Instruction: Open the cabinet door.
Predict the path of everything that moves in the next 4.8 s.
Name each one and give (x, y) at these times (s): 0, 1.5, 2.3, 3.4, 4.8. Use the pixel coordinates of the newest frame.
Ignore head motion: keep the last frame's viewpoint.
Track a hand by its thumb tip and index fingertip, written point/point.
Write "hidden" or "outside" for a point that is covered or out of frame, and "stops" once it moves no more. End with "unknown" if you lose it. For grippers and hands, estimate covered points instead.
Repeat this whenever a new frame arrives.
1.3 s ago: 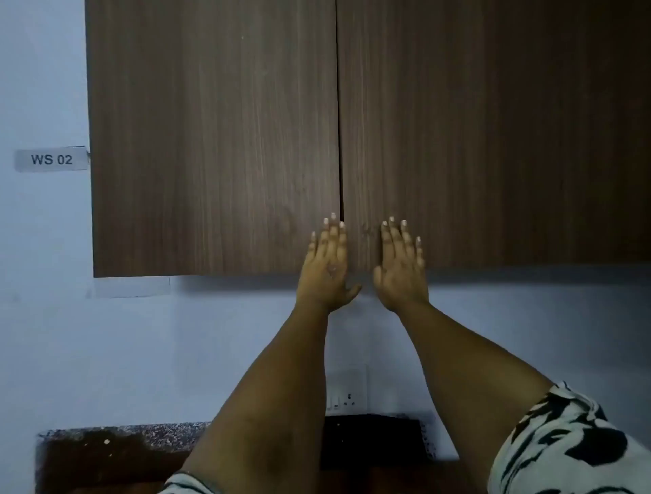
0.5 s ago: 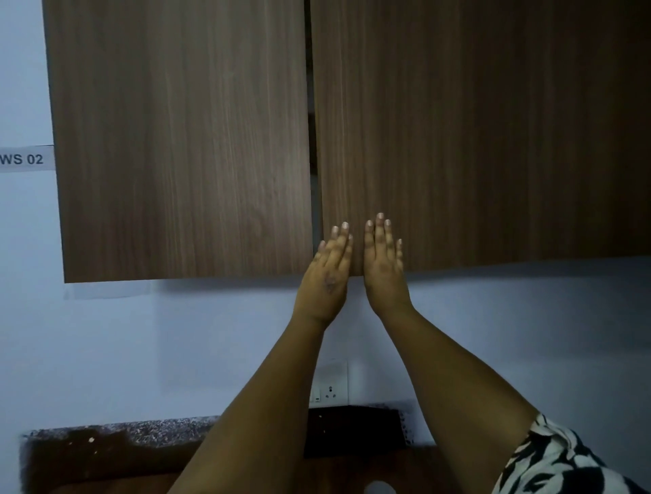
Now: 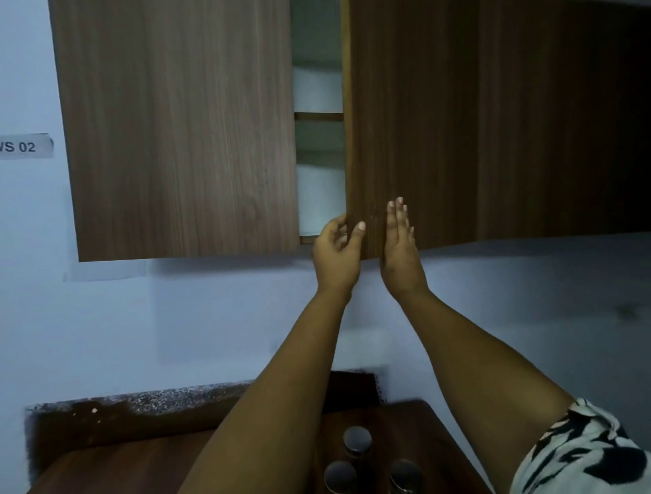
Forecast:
wooden cabinet door: (412, 122) (623, 66) (540, 113) stops
wooden cabinet door: (179, 127) (179, 127) (179, 127) (183, 137) outside
left hand: (360, 224)/(350, 215) outside (369, 276)/(360, 226) (270, 244)/(270, 216) outside
right hand: (390, 248)/(394, 201) outside (398, 253)/(415, 212) (283, 206)/(290, 207) outside

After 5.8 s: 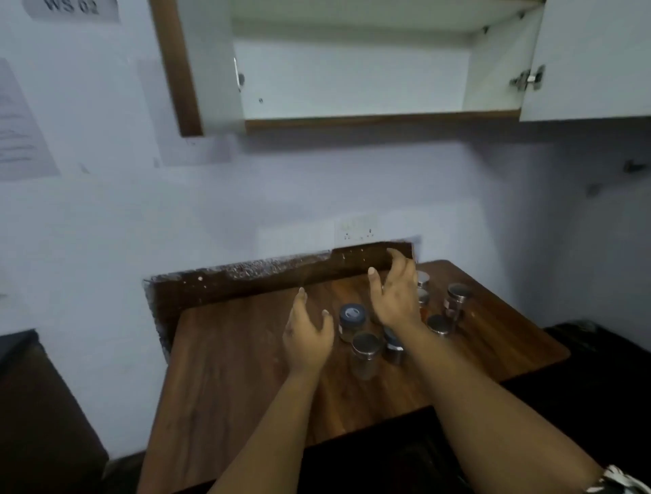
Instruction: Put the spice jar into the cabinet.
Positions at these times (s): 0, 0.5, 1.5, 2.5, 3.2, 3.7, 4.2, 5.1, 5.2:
grey-lidded garam masala jar: (302, 346) (302, 346) (306, 339) (315, 264) (328, 257) (335, 254) (339, 251) (330, 160) (329, 132)
left hand: (324, 310)/(301, 288) (377, 351)/(346, 331) (319, 337)/(293, 332) (319, 255)/(311, 268) (341, 264)/(320, 259) (340, 268)/(334, 255) (345, 260)/(334, 251) (345, 172)/(321, 160) (340, 149)/(318, 135)
right hand: (374, 265)/(392, 247) (376, 351)/(381, 326) (322, 333)/(324, 303) (326, 265)/(320, 262) (330, 246)/(324, 251) (338, 230)/(326, 243) (348, 224)/(330, 239) (350, 142)/(334, 145) (350, 114)/(334, 116)

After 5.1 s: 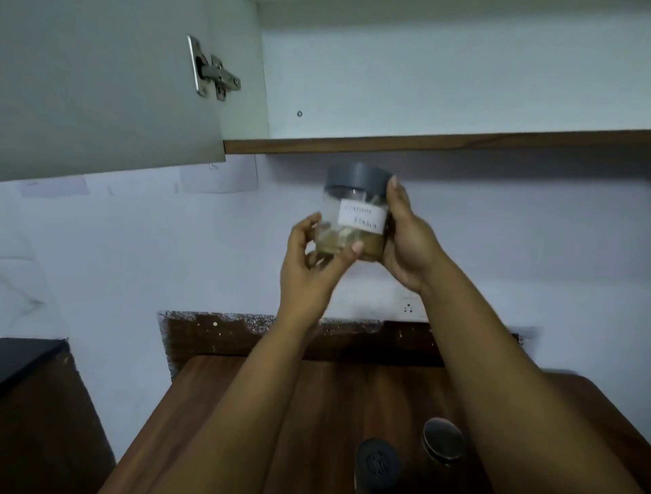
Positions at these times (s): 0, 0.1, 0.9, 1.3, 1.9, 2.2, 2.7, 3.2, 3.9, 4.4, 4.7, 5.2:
grey-lidded garam masala jar: (354, 212) (352, 163) (308, 99) (278, 108) (267, 109) stops
grey-lidded coriander powder jar: (377, 468) (377, 468) (377, 468) (377, 468) (377, 468) (377, 468) (377, 468) (377, 468) (377, 468) (377, 468) (372, 465) (363, 411)
left hand: (363, 247)/(325, 214) (353, 201)/(322, 170) (312, 142)/(283, 124) (307, 155)/(283, 141) (309, 159)/(283, 139) (307, 160)/(282, 139) (305, 161)/(283, 140) (298, 169)/(280, 144) (305, 192)/(275, 150) (330, 448)/(302, 412) (342, 487)/(309, 442) (353, 421)/(355, 420)
right hand: (390, 183)/(367, 185) (391, 129)/(367, 133) (308, 59)/(321, 61) (272, 82)/(286, 80) (264, 82)/(277, 80) (264, 82)/(276, 77) (269, 82)/(282, 63) (265, 82)/(297, 43) (318, 161)/(336, 126) (349, 466)/(379, 425) (366, 484)/(386, 433) (373, 385)/(367, 388)

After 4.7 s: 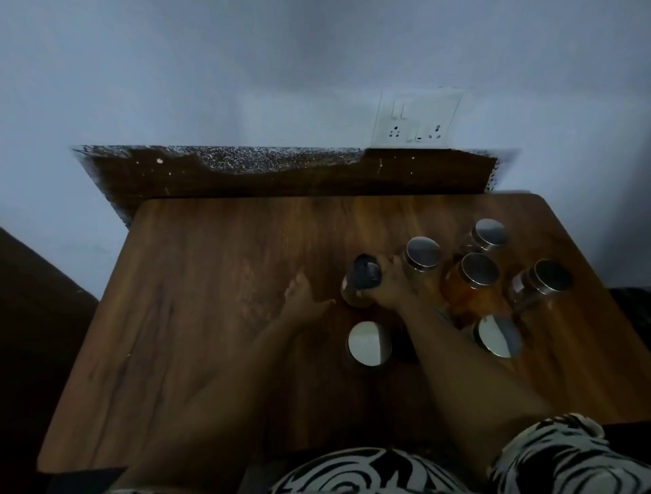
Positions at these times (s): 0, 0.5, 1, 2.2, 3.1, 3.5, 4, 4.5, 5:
grey-lidded coriander powder jar: (361, 280) (360, 236) (376, 227) (347, 134) outside outside outside outside outside
left hand: (336, 299)/(298, 268) (354, 245)/(350, 245) (372, 261)/(357, 218) (339, 189)/(310, 117) outside outside outside outside outside
right hand: (356, 294)/(373, 254) (371, 210)/(362, 215) (385, 189)/(370, 209) (357, 191)/(375, 92) outside outside outside outside outside

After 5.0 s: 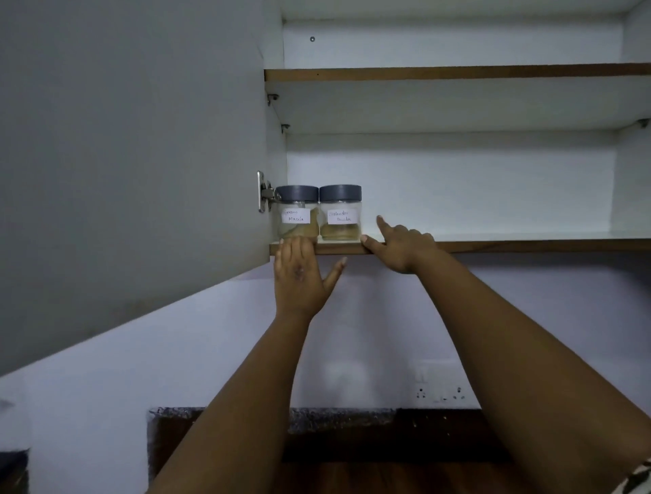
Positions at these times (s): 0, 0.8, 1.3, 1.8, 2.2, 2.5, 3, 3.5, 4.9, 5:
grey-lidded black pepper jar: outside outside outside outside outside outside outside (521, 489) (438, 198) (423, 205)
left hand: (340, 258)/(310, 246) outside outside outside outside outside/(505, 477) outside/(496, 470) outside/(484, 456) (439, 232)/(406, 183) (430, 233)/(397, 185)
right hand: (364, 236)/(380, 214) outside outside outside (527, 490)/(511, 489) (550, 452)/(513, 463) (549, 451)/(508, 454) (534, 436)/(496, 442) (453, 177)/(436, 170) (436, 186)/(426, 179)

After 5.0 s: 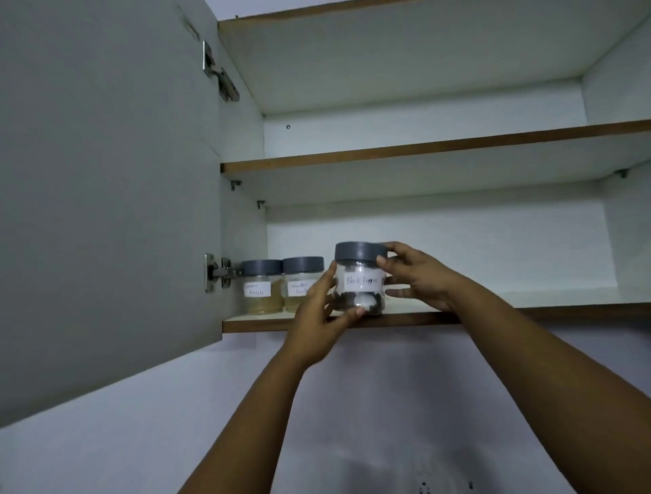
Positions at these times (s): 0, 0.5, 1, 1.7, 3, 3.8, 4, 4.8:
grey-lidded black pepper jar: (360, 278) (351, 280) (351, 280) (344, 281) (348, 284) hidden hidden hidden
left hand: (366, 307)/(336, 259) (340, 304)/(318, 298) (324, 316)/(312, 314) (324, 316)/(312, 315) (327, 353)/(313, 327) outside outside outside
right hand: (375, 258)/(371, 249) (362, 267)/(361, 254) (360, 267)/(362, 253) (357, 268)/(360, 254) (392, 350)/(404, 316) outside outside outside

